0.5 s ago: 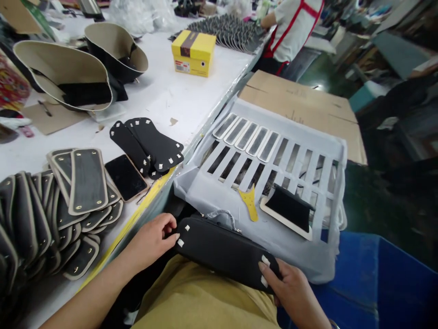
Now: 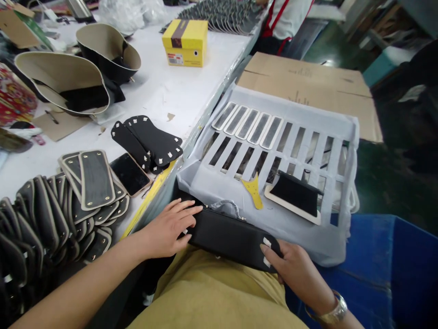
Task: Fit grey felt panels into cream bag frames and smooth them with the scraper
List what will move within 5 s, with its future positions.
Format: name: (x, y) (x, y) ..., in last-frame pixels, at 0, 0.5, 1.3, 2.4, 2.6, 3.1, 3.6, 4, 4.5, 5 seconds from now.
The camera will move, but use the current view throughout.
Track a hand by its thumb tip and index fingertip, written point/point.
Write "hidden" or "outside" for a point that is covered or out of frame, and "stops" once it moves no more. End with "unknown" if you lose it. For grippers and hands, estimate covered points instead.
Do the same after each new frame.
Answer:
black oblong panel with white tabs: (230, 239) (231, 241) (235, 240) (238, 247) (237, 247) (237, 245) (235, 247) (236, 243) stops
left hand: (188, 236)/(194, 232) (227, 261)/(232, 242) (264, 269)/(279, 252) (273, 277)/(281, 259) (273, 277)/(281, 259) (276, 279)/(286, 266) (269, 278)/(284, 266) (267, 274)/(282, 252) (276, 277)/(284, 256) (270, 276)/(282, 255)
right hand: (262, 246)/(273, 262) (269, 250)/(277, 266) (284, 258)/(290, 275) (293, 277)/(292, 285) (288, 273)/(292, 286) (286, 273)/(290, 284) (284, 275)/(286, 285) (281, 269)/(288, 281) (282, 265)/(288, 277) (293, 282)/(282, 266)

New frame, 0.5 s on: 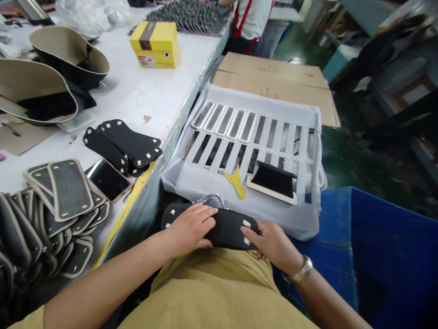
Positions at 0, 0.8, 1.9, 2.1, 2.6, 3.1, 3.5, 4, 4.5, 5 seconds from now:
left hand: (210, 247)/(212, 229) (243, 247)/(253, 230) (250, 252)/(256, 235) (250, 253)/(256, 236) (253, 253)/(261, 241) (247, 254)/(259, 241) (245, 251)/(256, 230) (252, 252)/(258, 233) (248, 252)/(256, 232) (243, 247)/(250, 237)
right hand: (243, 229)/(252, 242) (258, 235)/(264, 248) (265, 248)/(266, 256) (262, 246)/(266, 257) (260, 247)/(265, 256) (258, 248)/(263, 257) (256, 244)/(264, 254) (257, 241)/(264, 251) (266, 253)/(256, 241) (263, 257)/(252, 243)

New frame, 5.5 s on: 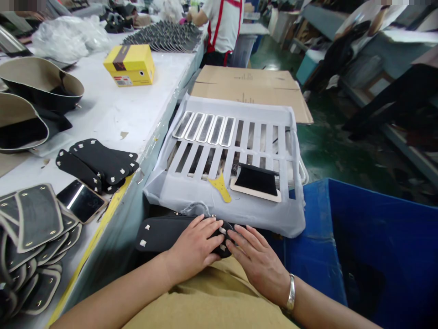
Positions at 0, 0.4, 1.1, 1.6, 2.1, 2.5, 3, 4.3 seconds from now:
left hand: (217, 257)/(224, 240) (221, 253)/(224, 235) (219, 247)/(220, 231) (217, 229)/(210, 220) (219, 225)/(212, 223) (219, 222)/(214, 221) (218, 222)/(217, 219) (218, 227)/(222, 225)
right hand: (241, 254)/(226, 244) (235, 252)/(227, 239) (235, 248)/(225, 237) (233, 250)/(224, 238) (234, 250)/(224, 237) (232, 248)/(224, 235) (241, 239)/(236, 225) (226, 227)/(230, 223)

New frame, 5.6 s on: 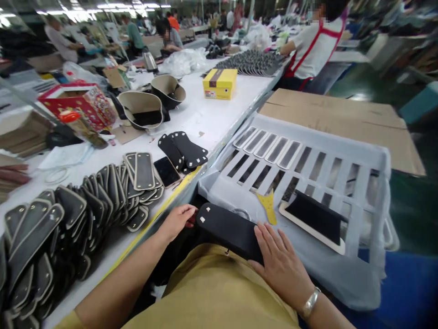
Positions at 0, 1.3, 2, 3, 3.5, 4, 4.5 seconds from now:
black oblong panel with white tabs: (234, 232) (233, 226) (232, 231) (221, 223) (226, 222) stops
left hand: (196, 209)/(198, 212) (200, 210)/(192, 218) (199, 210)/(194, 219) (190, 205)/(190, 214) (202, 208)/(194, 217) (197, 209)/(191, 219) (193, 206)/(191, 221)
right hand: (249, 257)/(253, 228) (226, 249)/(232, 220) (211, 252)/(213, 218) (206, 245)/(207, 213) (219, 239)/(225, 208) (210, 247)/(209, 218) (208, 248)/(200, 221)

